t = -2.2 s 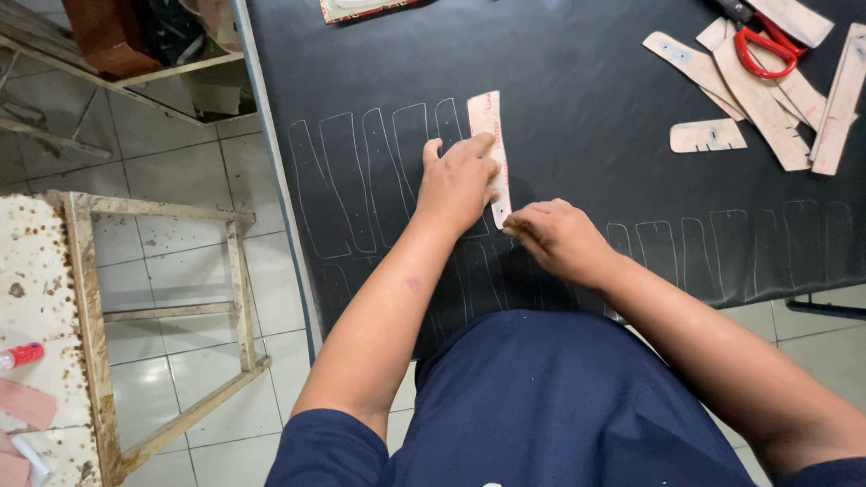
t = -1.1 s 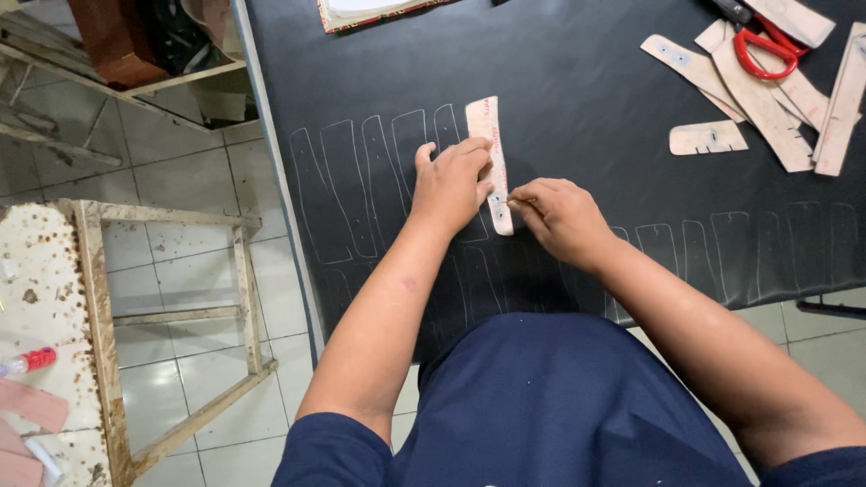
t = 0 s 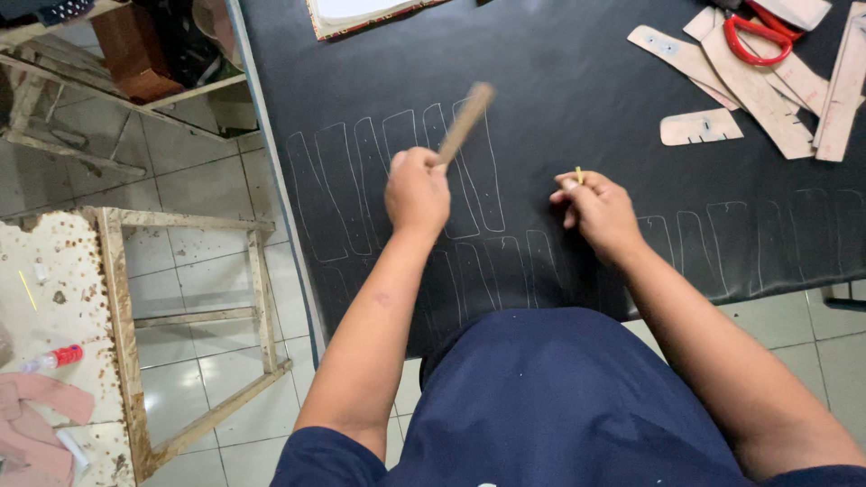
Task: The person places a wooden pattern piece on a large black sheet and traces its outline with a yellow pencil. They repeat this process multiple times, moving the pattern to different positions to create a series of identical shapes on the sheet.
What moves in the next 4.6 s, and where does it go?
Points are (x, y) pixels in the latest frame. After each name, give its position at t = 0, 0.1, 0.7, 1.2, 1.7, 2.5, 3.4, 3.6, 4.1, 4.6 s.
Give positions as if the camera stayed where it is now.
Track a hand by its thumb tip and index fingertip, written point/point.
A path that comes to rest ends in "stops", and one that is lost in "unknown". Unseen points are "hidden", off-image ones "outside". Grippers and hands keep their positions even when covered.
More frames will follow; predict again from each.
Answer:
long tapered wooden pattern piece: (459, 131) (521, 159) (522, 155) (522, 160) (520, 161) (518, 161) (518, 161) (518, 155) (521, 145) (523, 166)
thin yellow pencil: (579, 177) (588, 187) (558, 179) (558, 186) (551, 190) (549, 191) (527, 151) (512, 168) (507, 163) (510, 92)
left hand: (444, 167)/(437, 161) (466, 169)/(464, 163) (513, 209)/(506, 161) (514, 214)/(505, 169) (512, 215)/(504, 172) (510, 214)/(503, 172) (533, 213)/(516, 176) (532, 222)/(523, 209) (539, 221)/(526, 207) (532, 207)/(531, 187)
right hand: (571, 182)/(557, 181) (579, 173)/(559, 181) (537, 192)/(546, 183) (544, 205)/(543, 185) (546, 207)/(535, 180) (543, 208)/(534, 180) (527, 155)/(526, 151) (508, 171)/(512, 172) (504, 166)/(509, 163) (508, 93)/(511, 90)

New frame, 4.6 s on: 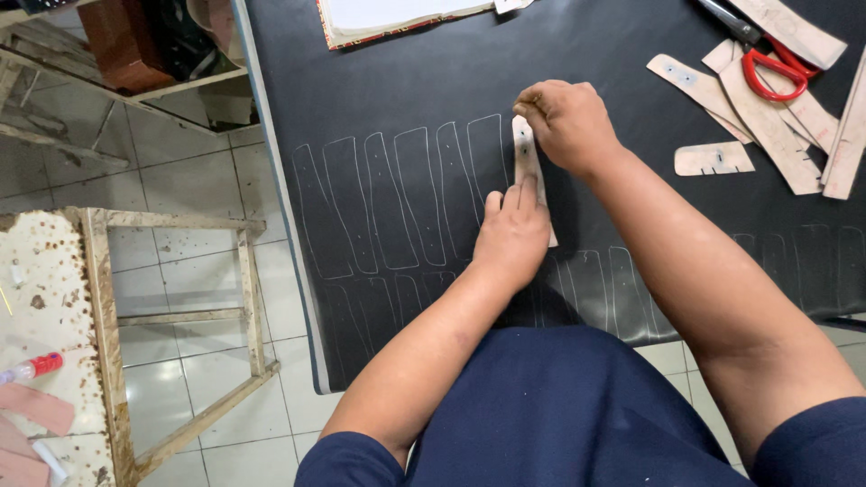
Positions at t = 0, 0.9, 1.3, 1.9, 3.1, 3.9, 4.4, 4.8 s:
long tapered wooden pattern piece: (529, 179) (532, 173) (533, 173) (533, 176) (530, 180) (527, 176) (587, 167) (571, 163)
thin yellow pencil: (521, 106) (572, 225) (573, 241) (542, 248) (548, 150) (590, 174) (612, 187) (599, 184)
left hand: (537, 221)/(536, 200) (532, 231)/(535, 191) (528, 230)/(530, 193) (516, 197)/(527, 190) (520, 203)/(520, 194) (511, 200)/(511, 172) (512, 199)/(507, 162) (499, 197)/(495, 160)
right hand: (519, 106)/(522, 103) (564, 230)/(562, 225) (569, 245)/(568, 238) (538, 255)/(535, 245) (540, 150)/(537, 143) (522, 215)/(549, 169) (578, 207)/(614, 176) (563, 204)/(598, 171)

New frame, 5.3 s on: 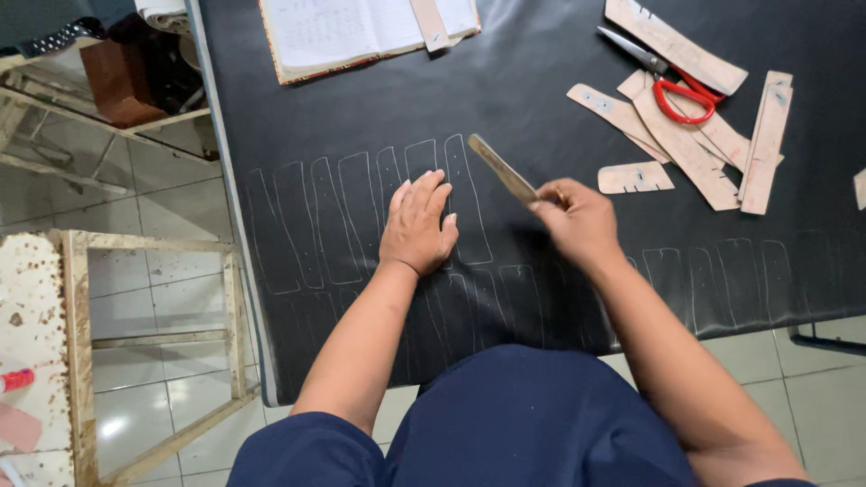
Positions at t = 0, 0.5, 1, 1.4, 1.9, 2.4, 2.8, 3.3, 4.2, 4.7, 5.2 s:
long tapered wooden pattern piece: (509, 174) (508, 190) (498, 190) (498, 190) (495, 191) (497, 193) (498, 193) (498, 188) (501, 191) stops
thin yellow pencil: (560, 199) (530, 163) (526, 193) (525, 193) (524, 196) (525, 197) (526, 198) (520, 179) (487, 134) (512, 123) (524, 190)
left hand: (453, 219)/(448, 186) (470, 222)/(458, 181) (499, 239)/(478, 184) (496, 237)/(480, 183) (494, 239)/(479, 184) (495, 239)/(479, 186) (496, 240)/(482, 185) (509, 237)/(499, 206) (515, 235)/(507, 223) (506, 228)/(506, 213) (503, 237)/(505, 208)
right hand: (534, 204)/(538, 197) (515, 174)/(516, 163) (514, 223)/(513, 181) (513, 223)/(513, 181) (511, 225)/(511, 183) (512, 227)/(512, 185) (513, 227)/(512, 185) (514, 184)/(508, 177) (480, 137)/(485, 134) (509, 126)/(510, 120) (520, 195)/(522, 193)

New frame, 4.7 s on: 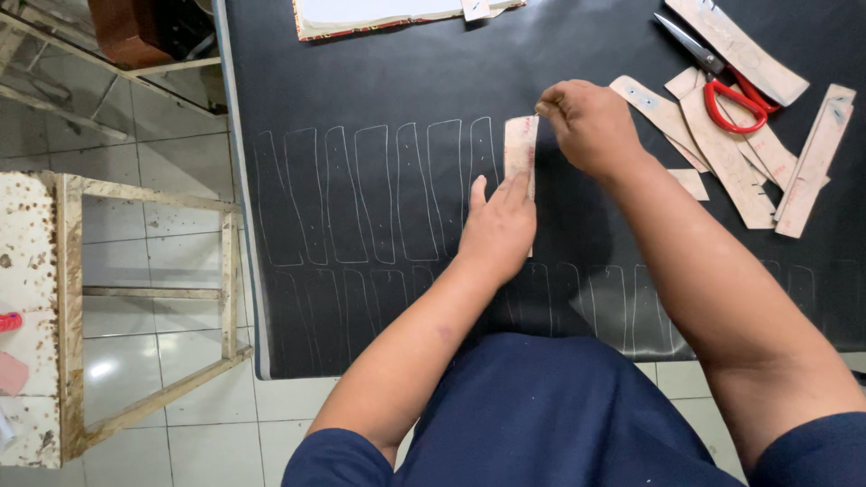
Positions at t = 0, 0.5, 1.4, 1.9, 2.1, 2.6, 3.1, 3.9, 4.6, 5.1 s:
long tapered wooden pattern piece: (521, 176) (525, 181) (523, 178) (521, 173) (523, 179) (521, 180) (519, 180) (549, 203) (554, 184) (553, 184)
thin yellow pencil: (544, 107) (548, 181) (535, 250) (523, 184) (537, 203) (540, 227) (584, 197) (615, 177) (586, 221) (589, 223)
left hand: (522, 218)/(524, 203) (518, 227)/(524, 197) (514, 209)/(523, 187) (506, 188)/(516, 182) (513, 199)/(518, 186) (511, 200)/(516, 189) (536, 223)/(518, 178) (494, 180)/(496, 178) (536, 236)/(536, 182) (536, 234)/(536, 184)
right hand: (540, 110)/(542, 104) (543, 185)/(545, 184) (532, 257)/(530, 250) (522, 191)/(520, 186) (535, 202)/(538, 199) (537, 230)/(537, 224) (583, 209)/(578, 187) (617, 172)/(592, 187) (563, 222)/(569, 209) (565, 230)/(567, 212)

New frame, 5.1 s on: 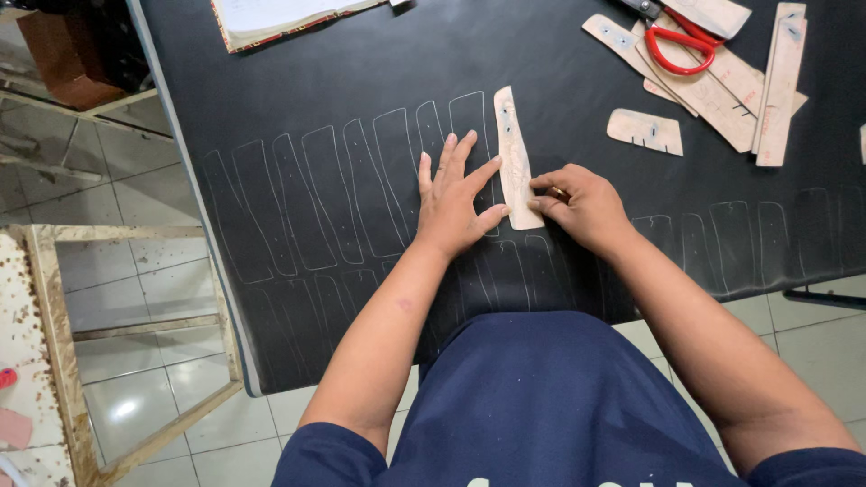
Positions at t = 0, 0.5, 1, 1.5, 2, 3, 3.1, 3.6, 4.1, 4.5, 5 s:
thin yellow pencil: (558, 193) (561, 194) (559, 198) (526, 146) (505, 148) (528, 94) (535, 128) (564, 223) (542, 233) (531, 210) (553, 136)
left hand: (507, 212)/(499, 162) (507, 211)/(499, 160) (506, 212)/(514, 188) (531, 219)/(512, 177) (529, 218)/(524, 197) (522, 207)/(524, 190) (521, 208)/(524, 190) (524, 222)/(523, 176) (513, 184)/(522, 174) (506, 176)/(520, 178) (517, 191)/(517, 178)
right hand: (535, 203)/(535, 185) (538, 204)/(535, 184) (538, 206)/(536, 186) (520, 152)/(525, 147) (501, 150)/(506, 147) (522, 97)/(525, 91) (531, 133)/(534, 127) (562, 227)/(560, 220) (537, 240)/(536, 231) (527, 214)/(528, 207) (553, 134)/(553, 130)

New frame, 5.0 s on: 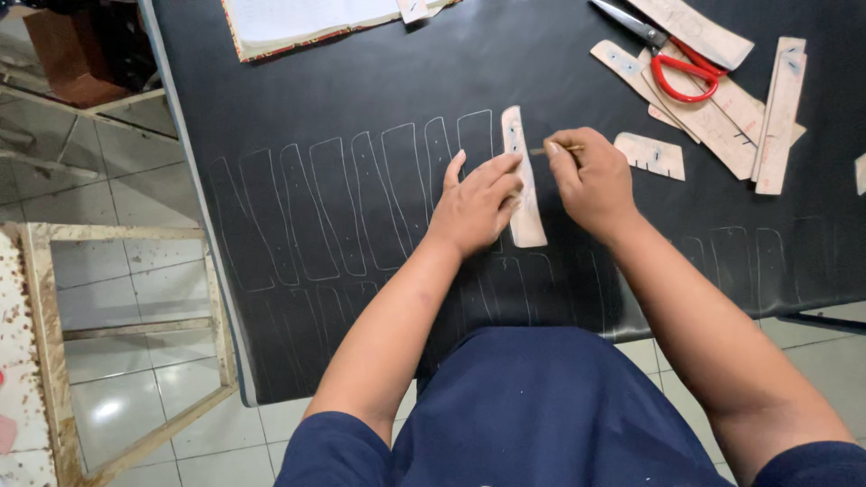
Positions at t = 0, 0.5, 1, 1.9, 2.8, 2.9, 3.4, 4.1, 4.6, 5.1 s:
long tapered wooden pattern piece: (522, 177) (522, 183) (519, 184) (490, 200) (470, 197) (469, 194) (484, 180) (546, 209) (551, 165) (543, 172)
thin yellow pencil: (552, 149) (537, 151) (532, 136) (618, 125) (604, 122) (602, 120) (619, 119) (599, 207) (584, 193) (576, 199)
left hand: (515, 201)/(515, 189) (510, 211)/(516, 194) (507, 213)/(512, 194) (489, 229)/(487, 188) (463, 217)/(468, 188) (459, 214)/(464, 185) (504, 214)/(473, 182) (529, 218)/(536, 212) (537, 225)/(521, 174) (538, 224)/(523, 174)
right hand: (552, 147)/(552, 143) (534, 154)/(531, 147) (533, 135)/(533, 130) (613, 129)/(616, 106) (593, 125)/(598, 99) (589, 123)/(596, 98) (611, 127)/(613, 97) (569, 229)/(563, 241) (562, 199)/(572, 181) (560, 217)/(555, 169)

